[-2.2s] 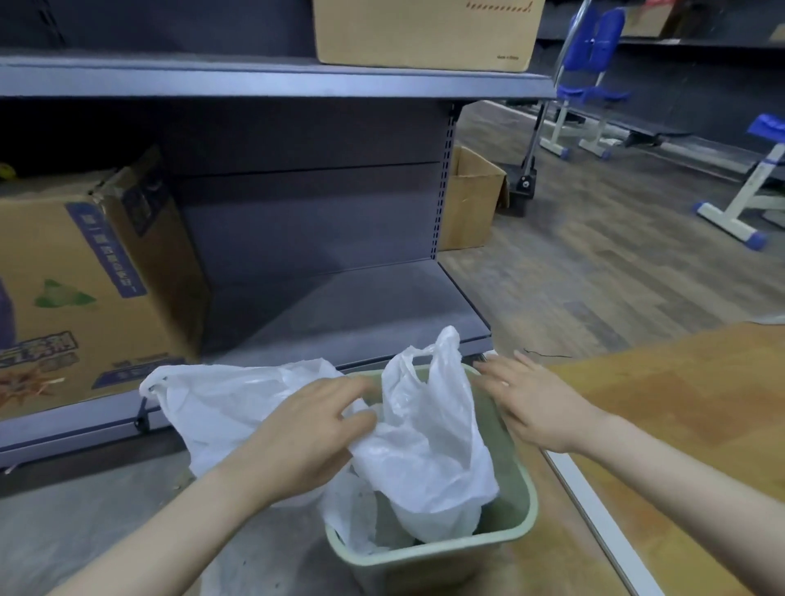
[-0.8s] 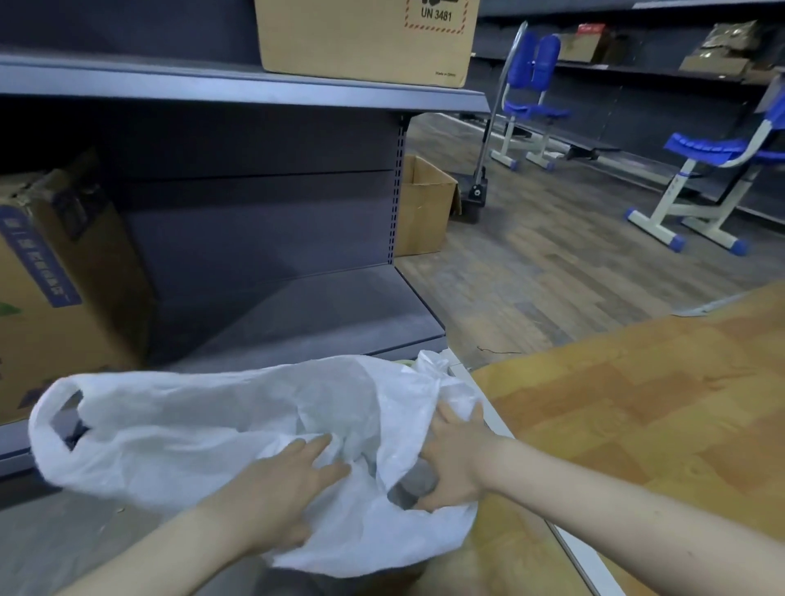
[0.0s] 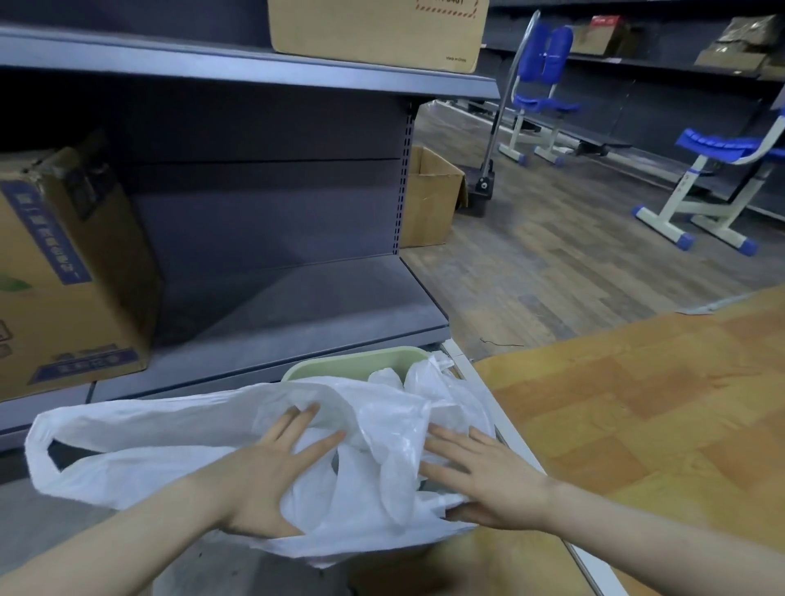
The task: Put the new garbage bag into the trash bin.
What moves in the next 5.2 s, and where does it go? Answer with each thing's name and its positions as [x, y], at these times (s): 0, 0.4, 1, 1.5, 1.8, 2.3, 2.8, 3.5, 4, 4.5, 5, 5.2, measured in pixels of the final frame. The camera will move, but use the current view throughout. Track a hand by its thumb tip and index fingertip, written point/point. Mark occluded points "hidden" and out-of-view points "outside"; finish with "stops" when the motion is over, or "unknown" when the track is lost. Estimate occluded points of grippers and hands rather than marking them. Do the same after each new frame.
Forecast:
white plastic garbage bag: [337, 461] [334, 427] [350, 406] [340, 399] [340, 407] [340, 409] [347, 407] [344, 408] [349, 410] [350, 407] [349, 410] [351, 414]
left hand: [314, 526]/[349, 418] [331, 540]/[369, 475] [282, 495]/[327, 457] [353, 512]/[380, 497] [357, 482]/[370, 507] [348, 486]/[353, 501] [343, 504]/[349, 493] [370, 492]/[372, 498] [319, 538]/[354, 519] [315, 531]/[351, 516] [400, 538]/[393, 490] [388, 504]/[405, 480]
right hand: [450, 530]/[421, 472] [387, 406]/[377, 336] [402, 361]/[376, 327] [414, 452]/[406, 411] [433, 464]/[409, 478] [447, 486]/[407, 493] [439, 555]/[434, 533] [411, 496]/[407, 482] [409, 418]/[393, 374] [472, 378]/[448, 350] [415, 358]/[421, 323] [382, 392]/[367, 355]

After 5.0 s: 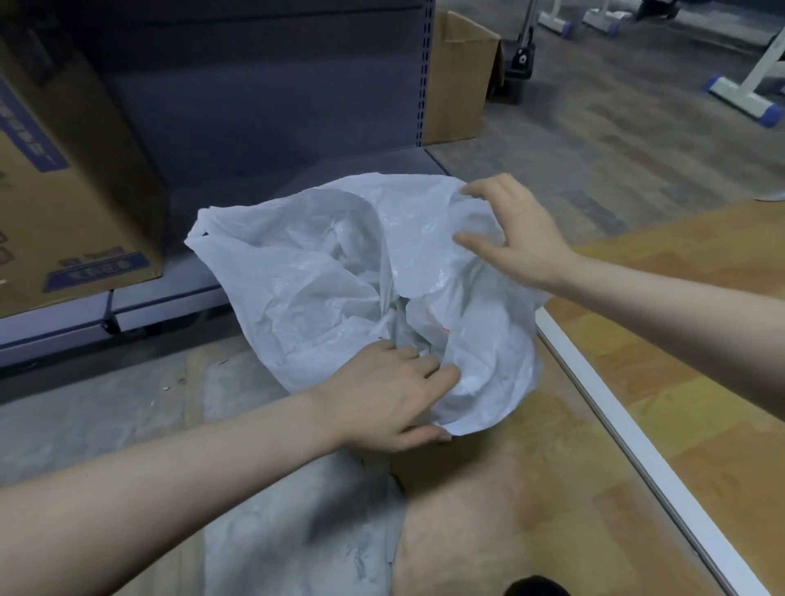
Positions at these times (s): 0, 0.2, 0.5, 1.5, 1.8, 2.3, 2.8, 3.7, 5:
white plastic garbage bag: [380, 295] [382, 303] [385, 300] [380, 308] [399, 321] [405, 321] [413, 330] [404, 313] [388, 336]
left hand: [447, 424]/[436, 378] [430, 392]/[447, 368] [405, 390]/[442, 379] [425, 406]/[449, 379] [389, 291]/[389, 246] [315, 280]/[339, 222] [403, 307]/[398, 292] [382, 369]/[365, 366] [324, 373]/[306, 346]
right hand: [456, 233]/[461, 192] [416, 280]/[396, 240] [400, 225]/[421, 214] [372, 232]/[397, 195] [407, 225]/[419, 194] [478, 270]/[477, 258] [489, 235]/[512, 248] [519, 252]/[497, 216] [357, 372]/[336, 303]

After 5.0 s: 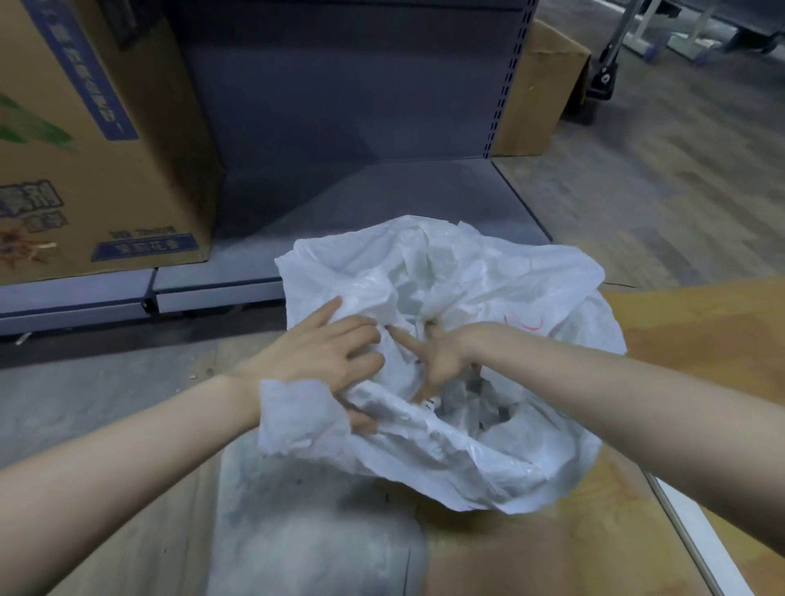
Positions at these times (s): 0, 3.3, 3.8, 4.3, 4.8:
white plastic garbage bag: [448, 375] hidden hidden [455, 361] [447, 352]

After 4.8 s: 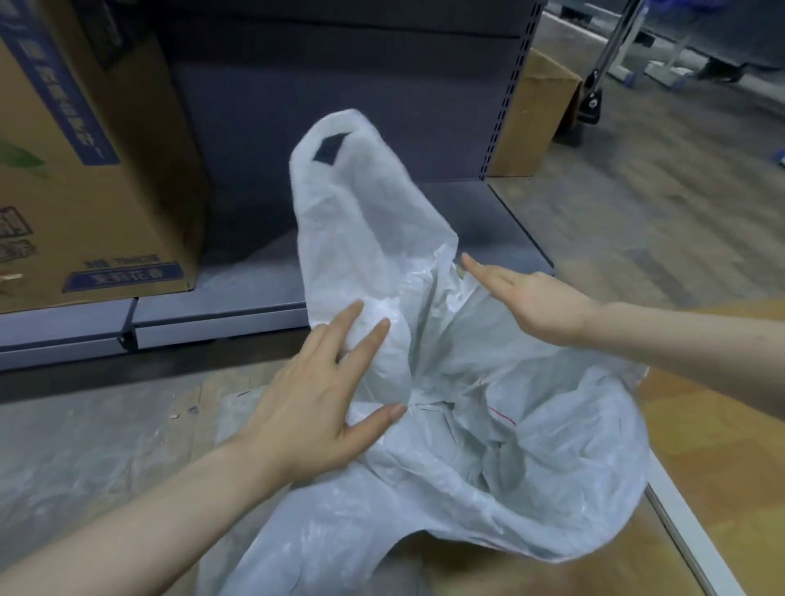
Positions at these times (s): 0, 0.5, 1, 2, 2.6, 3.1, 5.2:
white plastic garbage bag: [460, 399] [469, 412] [460, 416] [466, 409] [480, 416] [508, 429] hidden
left hand: [407, 402]/[386, 320] [401, 416]/[378, 309] [384, 365]/[377, 329] [375, 312]/[366, 287] [405, 331]/[412, 333] [494, 560]/[461, 445] unknown
right hand: [526, 299]/[465, 252] [510, 293]/[499, 301] [510, 323]/[526, 254] [563, 257]/[564, 263] [562, 321]/[548, 325] [553, 345]/[552, 309] unknown

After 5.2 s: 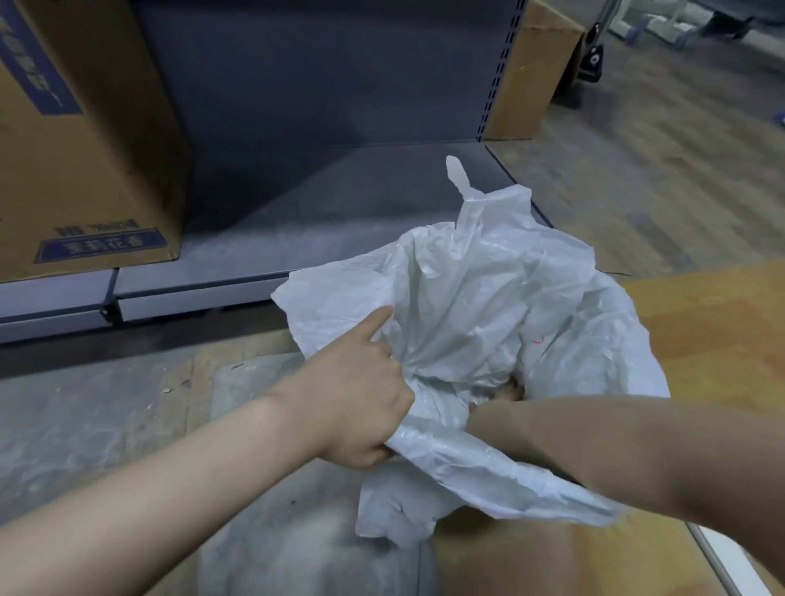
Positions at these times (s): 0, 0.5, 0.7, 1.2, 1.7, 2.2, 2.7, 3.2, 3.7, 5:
white plastic garbage bag: hidden [480, 361] [479, 360] [492, 367] [491, 388] [490, 384] [473, 376] [481, 382] [473, 387] [482, 375]
light green trash bin: hidden hidden hidden [518, 397] [497, 401] [496, 398] [484, 396] [492, 396] [484, 402] hidden

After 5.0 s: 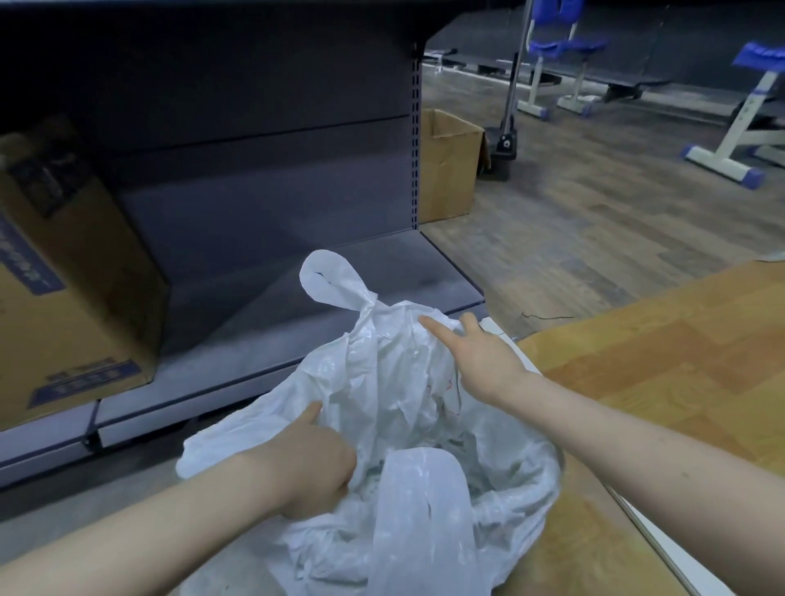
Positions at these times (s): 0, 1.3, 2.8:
white plastic garbage bag: [399, 442] [387, 426] [406, 417]
left hand: [344, 460]/[319, 478] [393, 594]/[415, 555] [430, 526]/[421, 423]
right hand: [473, 366]/[425, 310] [476, 359]/[423, 306] [444, 345]/[423, 297]

